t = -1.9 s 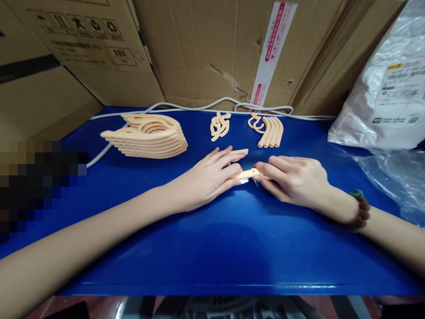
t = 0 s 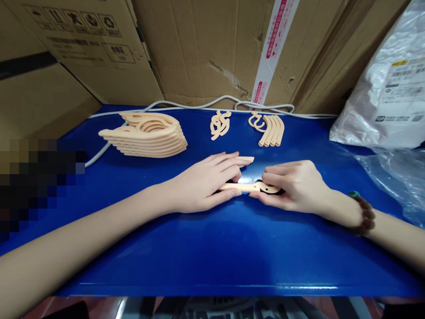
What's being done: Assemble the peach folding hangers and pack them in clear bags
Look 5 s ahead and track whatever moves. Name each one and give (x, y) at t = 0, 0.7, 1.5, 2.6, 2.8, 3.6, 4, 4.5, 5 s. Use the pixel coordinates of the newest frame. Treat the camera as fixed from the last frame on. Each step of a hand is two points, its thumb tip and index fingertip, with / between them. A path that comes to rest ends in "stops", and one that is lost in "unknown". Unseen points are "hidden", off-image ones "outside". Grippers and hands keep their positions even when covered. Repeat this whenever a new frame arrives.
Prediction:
peach folding hanger: (244, 185) (243, 188) (236, 191) (232, 188) (232, 182) (230, 179) (227, 176) (229, 178) (241, 181)
left hand: (240, 193)/(237, 188) (240, 196)/(238, 191) (236, 177)/(240, 160) (235, 175)/(238, 161) (235, 178)/(238, 164) (234, 167)/(238, 163) (215, 156)/(229, 159) (219, 158)/(230, 158) (224, 183)/(244, 164)
right hand: (254, 192)/(274, 191) (254, 195)/(268, 192) (260, 238)/(266, 204) (255, 222)/(244, 212) (258, 204)/(242, 201) (258, 198)/(244, 198) (262, 191)/(245, 193) (254, 187)/(250, 180) (248, 203)/(246, 171)

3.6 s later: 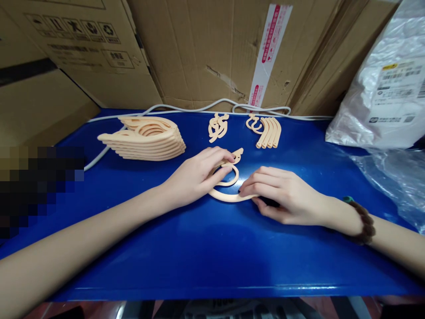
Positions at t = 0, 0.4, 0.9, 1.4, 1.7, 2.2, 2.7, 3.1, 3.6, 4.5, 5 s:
peach folding hanger: (227, 181) (224, 178) (227, 180) (238, 183) (237, 180) (237, 173) (241, 171) (241, 172) (242, 171) (225, 130) (178, 126)
left hand: (231, 168)/(235, 165) (213, 158)/(227, 161) (216, 160)/(227, 160) (222, 184)/(242, 166) (234, 197)/(243, 163) (236, 191)/(237, 154) (237, 190)/(240, 154) (236, 190)/(241, 155) (235, 188)/(243, 156) (219, 153)/(220, 105) unknown
right hand: (256, 199)/(241, 199) (259, 192)/(242, 194) (251, 188)/(247, 182) (245, 204)/(243, 173) (246, 211)/(232, 172) (250, 190)/(249, 158) (257, 166)/(265, 178) (257, 168)/(264, 178) (258, 167)/(268, 178) (270, 157)/(258, 169) (257, 184)/(245, 179)

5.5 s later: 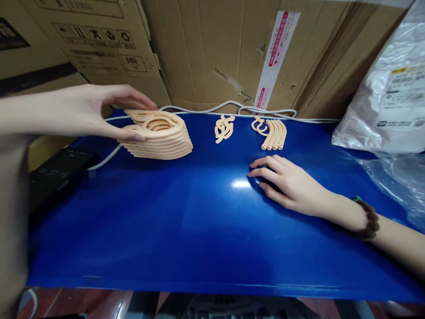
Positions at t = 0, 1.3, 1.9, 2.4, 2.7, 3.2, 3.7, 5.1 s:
left hand: (154, 134)/(152, 108) (145, 136)/(155, 109) (145, 135)/(155, 110) (142, 138)/(151, 105) (139, 138)/(148, 104) (143, 138)/(152, 104) (149, 136)/(158, 103) (240, 181)/(241, 161)

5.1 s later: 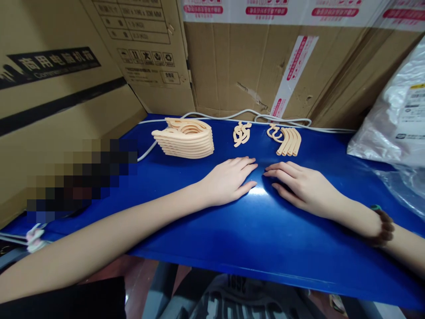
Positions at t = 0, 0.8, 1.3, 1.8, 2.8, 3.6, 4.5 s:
curved peach hanger arm: (285, 141) (285, 141) (285, 141) (285, 141) (255, 181) (242, 178) (249, 177)
curved peach hanger arm: (290, 142) (290, 142) (290, 142) (290, 142) (276, 176) (276, 169) (290, 180)
left hand: (257, 183)/(257, 165) (256, 184)/(257, 166) (256, 184)/(257, 166) (256, 184)/(257, 167) (247, 180)/(260, 177) (251, 180)/(249, 168) (255, 184)/(253, 176)
right hand: (274, 185)/(265, 177) (278, 175)/(271, 163) (278, 171)/(276, 155) (278, 173)/(273, 156) (277, 182)/(274, 179) (286, 185)/(267, 183) (290, 158)/(287, 148)

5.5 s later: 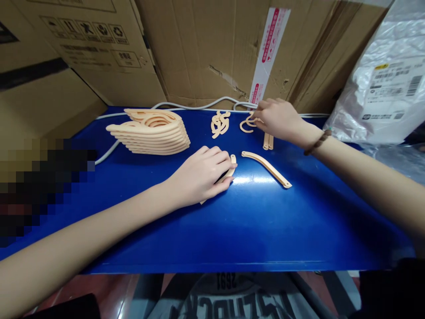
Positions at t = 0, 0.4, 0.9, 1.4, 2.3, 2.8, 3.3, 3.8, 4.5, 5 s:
curved peach hanger arm: (228, 172) (230, 169) (235, 166) (229, 164) (230, 156) (230, 158) (229, 159) (228, 160) stops
peach hanger hook: (247, 125) (244, 124) (251, 117) (261, 133) (258, 135) (257, 135) (257, 137) stops
left hand: (233, 176)/(233, 169) (226, 171)/(235, 166) (237, 166)/(232, 167) (232, 165)/(229, 164) (234, 159)/(227, 160) (237, 161)/(233, 163) (236, 161)/(234, 163) (235, 162)/(232, 164) (238, 164)/(229, 166) (238, 164)/(229, 167)
right hand: (255, 119)/(257, 121) (252, 116)/(252, 118) (243, 132)/(245, 133) (249, 142)/(253, 148) (249, 145)/(254, 128) (250, 144)/(250, 126) (250, 146)/(249, 128) (248, 148)/(249, 129) (247, 149)/(247, 126) (250, 146)/(249, 128)

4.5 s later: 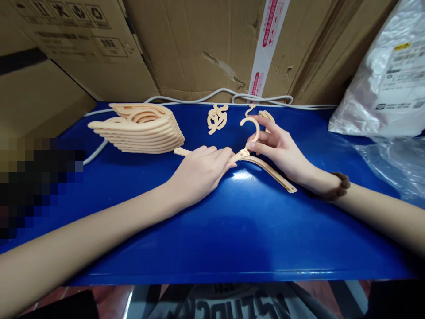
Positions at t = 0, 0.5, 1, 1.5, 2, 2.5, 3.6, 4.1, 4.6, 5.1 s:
curved peach hanger arm: (224, 160) (225, 160) (226, 161) (226, 162) (216, 162) (209, 169) (215, 170) (210, 170) (210, 171) (214, 179)
curved peach hanger arm: (270, 170) (270, 170) (270, 170) (270, 170) (271, 171) (256, 154) (252, 159) stops
peach hanger hook: (252, 133) (254, 134) (254, 136) (252, 138) (241, 130) (229, 135) (235, 138) (232, 138) (233, 140) (235, 142)
left hand: (237, 162)/(228, 164) (237, 163)/(227, 165) (237, 163)/(227, 167) (236, 164)/(227, 166) (241, 156)/(233, 160) (230, 151)/(229, 154) (237, 152)/(233, 169) (235, 148)/(239, 159) (238, 149)/(237, 165) (237, 162)/(237, 166)
right hand: (247, 146)/(247, 119) (250, 142)/(249, 121) (251, 145)/(247, 122) (247, 149)/(245, 126) (253, 160)/(258, 146) (260, 156)/(257, 156) (241, 163)/(250, 166) (238, 164)/(239, 163) stops

